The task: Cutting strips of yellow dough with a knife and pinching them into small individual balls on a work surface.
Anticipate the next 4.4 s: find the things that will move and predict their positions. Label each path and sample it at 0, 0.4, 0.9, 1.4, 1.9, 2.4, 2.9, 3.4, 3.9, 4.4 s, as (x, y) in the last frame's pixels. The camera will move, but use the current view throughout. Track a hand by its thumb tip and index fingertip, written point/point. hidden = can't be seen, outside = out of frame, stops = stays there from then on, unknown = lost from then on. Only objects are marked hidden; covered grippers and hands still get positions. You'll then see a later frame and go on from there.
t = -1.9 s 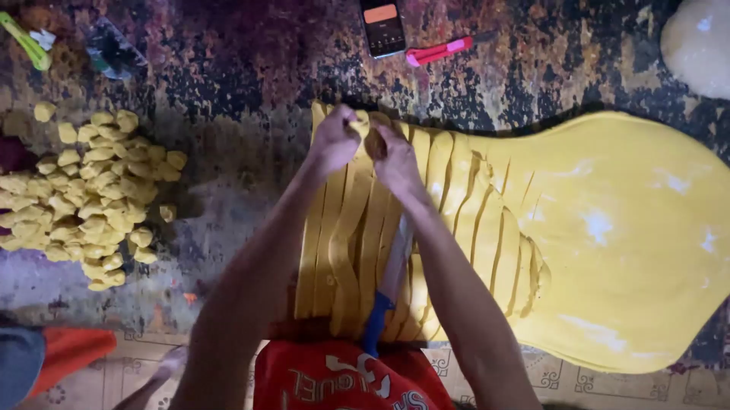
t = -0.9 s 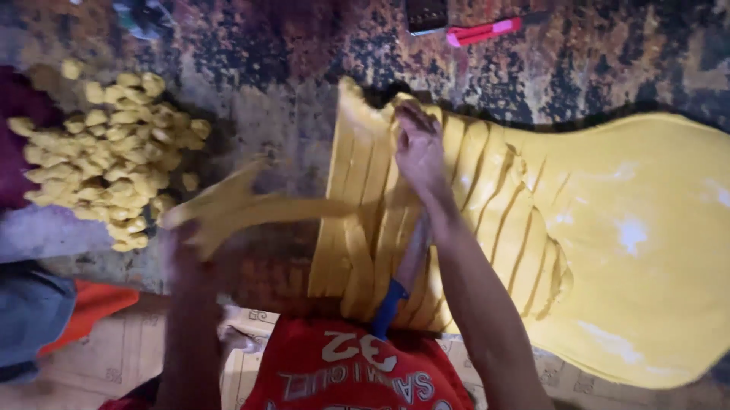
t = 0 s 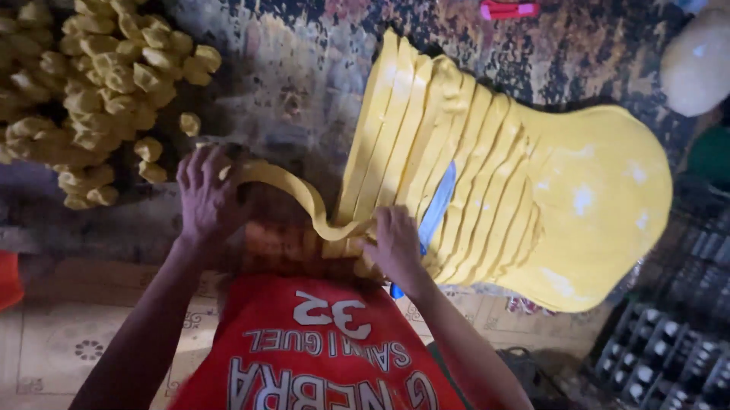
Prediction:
long strip of yellow dough: (310, 200) (311, 205) (327, 209) (334, 206) (310, 211) (302, 227) (335, 226) (310, 271) (312, 246) (282, 291)
left hand: (261, 188)/(241, 166) (241, 184)/(234, 164) (269, 264)/(239, 233) (224, 268)/(208, 240) (194, 283)/(179, 263) (182, 255)/(129, 228) (187, 302)/(196, 303) (127, 332)/(149, 330) (203, 317)/(203, 312) (85, 307)/(116, 310)
right hand: (359, 245)/(375, 216) (344, 298)/(343, 284) (345, 210)/(341, 192) (261, 247)/(247, 228) (213, 274)/(205, 252) (183, 255)/(166, 222) (229, 318)/(205, 288) (179, 347)/(195, 323) (214, 328)/(191, 297) outside/(144, 389)

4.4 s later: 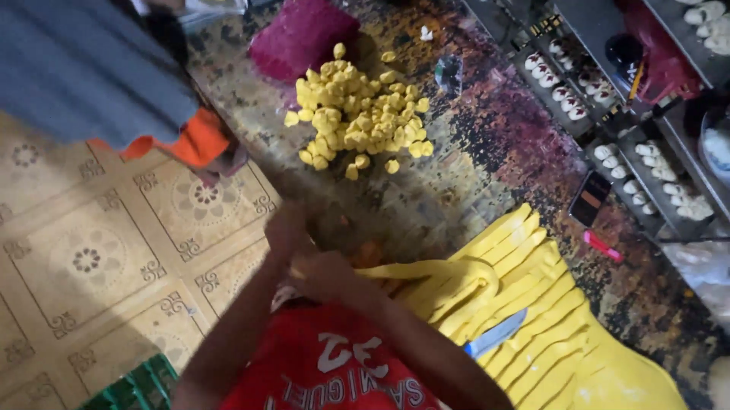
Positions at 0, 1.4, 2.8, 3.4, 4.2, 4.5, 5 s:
long strip of yellow dough: (433, 269) (454, 265) (427, 286) (416, 298) (427, 290) stops
left hand: (298, 206)/(298, 222) (343, 242)/(332, 261) (338, 268)/(339, 275) (327, 246)/(338, 232) (349, 262)/(349, 257) (347, 265)/(341, 274) (350, 269)/(351, 275)
right hand: (285, 280)/(294, 269) (337, 274)/(342, 257) (323, 276)/(311, 278) (315, 246)/(320, 225) (325, 260)/(330, 230) (343, 281)/(348, 285) (329, 287)/(319, 278)

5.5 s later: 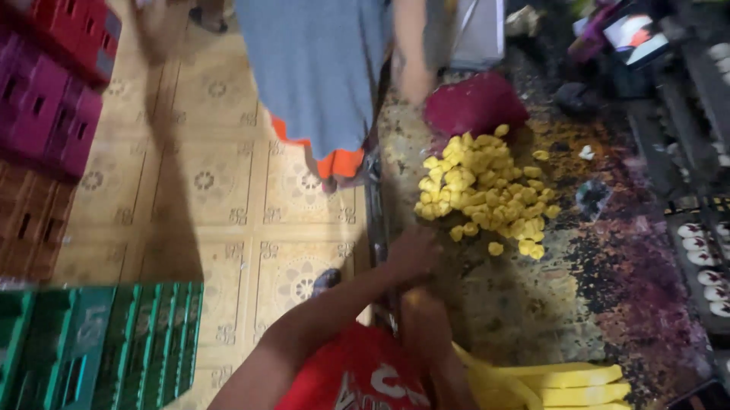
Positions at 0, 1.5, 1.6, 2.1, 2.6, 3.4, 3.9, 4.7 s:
long strip of yellow dough: (485, 374) (496, 370) (504, 381) (497, 380) (500, 381) (486, 380) (492, 378) (469, 380)
left hand: (433, 257)/(435, 254) (437, 244)/(433, 246) (433, 268)/(446, 221) (431, 280)/(424, 277) (422, 302)/(408, 306) (433, 307)/(423, 307) (442, 303)/(447, 277) (422, 315)/(423, 302)
right hand: (406, 308)/(407, 315) (403, 297)/(408, 309) (441, 272)/(443, 281) (413, 303)/(416, 315) (436, 311)/(425, 314) (414, 321)/(425, 316) (442, 299)/(449, 293) (424, 321)/(437, 299)

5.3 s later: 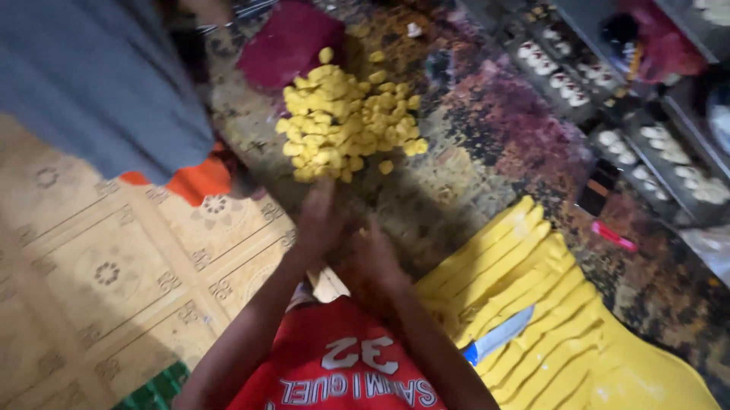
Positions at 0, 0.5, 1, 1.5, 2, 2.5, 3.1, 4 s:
left hand: (346, 213)/(330, 183) (350, 241)/(351, 246) (359, 270)/(363, 266) (359, 230)/(355, 238) (364, 247)/(352, 252) (378, 259)/(364, 272) (380, 266)/(386, 259) (391, 275)/(389, 263)
right hand: (352, 242)/(361, 229) (340, 280)/(340, 272) (336, 288)/(344, 267) (371, 249)/(382, 222) (352, 283)/(354, 279) (370, 287)/(377, 262) (378, 286)/(382, 254) (389, 284)/(394, 263)

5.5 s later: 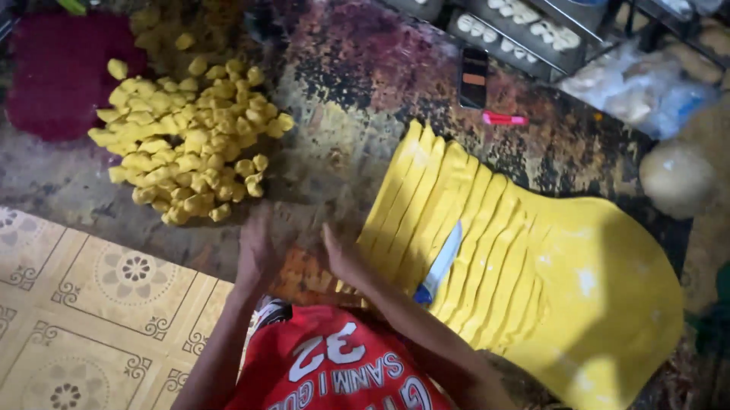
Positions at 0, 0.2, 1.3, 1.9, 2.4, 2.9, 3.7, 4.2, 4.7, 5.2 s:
left hand: (291, 237)/(275, 209) (327, 272)/(322, 272) (323, 260)/(311, 275) (293, 268)/(288, 251) (287, 266)/(287, 280) (246, 238)/(214, 216) (276, 280)/(278, 291) (293, 269)/(280, 254) (274, 233)/(272, 249) (304, 265)/(308, 259)
right hand: (314, 260)/(313, 238) (332, 290)/(320, 264) (322, 290)/(326, 275) (297, 281)/(277, 260) (291, 294)/(288, 264) (272, 276)/(273, 255) (285, 294)/(282, 285) (300, 278)/(285, 259) (302, 278)/(302, 281) (299, 256)/(313, 260)

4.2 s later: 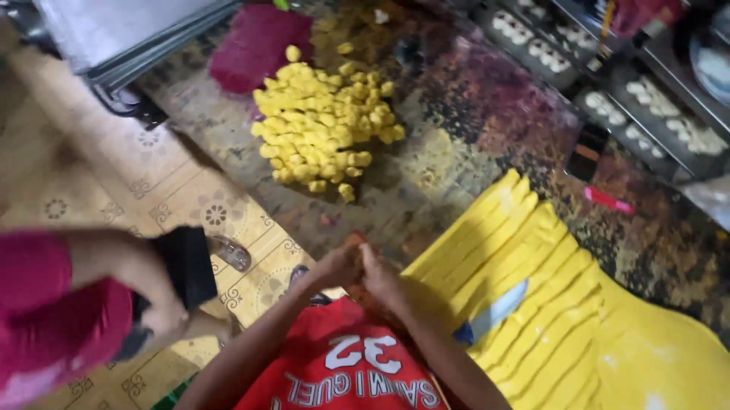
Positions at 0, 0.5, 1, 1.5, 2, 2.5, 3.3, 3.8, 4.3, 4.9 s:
knife with blue handle: (484, 322) (484, 322) (484, 322) (487, 321) (531, 329) (541, 325) stops
long strip of yellow dough: hidden hidden (496, 275) (496, 275) (496, 275) (498, 276) (484, 259) (474, 255) (456, 245) (399, 292)
left hand: (358, 256)/(352, 239) (361, 215)/(352, 228) (372, 255)/(376, 251) (484, 299)/(472, 294) (572, 218)/(574, 202) (559, 229)/(559, 204) (509, 223)/(515, 203) (483, 213)/(481, 198) (482, 237)/(469, 225) (410, 287)/(416, 273)
right hand: (365, 263)/(360, 241) (371, 261)/(368, 265) (379, 239)/(386, 250) (483, 317)/(523, 313) (553, 313)/(580, 318) (584, 230)/(586, 217) (571, 234)/(582, 221) (557, 228)/(564, 212) (518, 255)/(524, 242) (509, 266)/(513, 250)

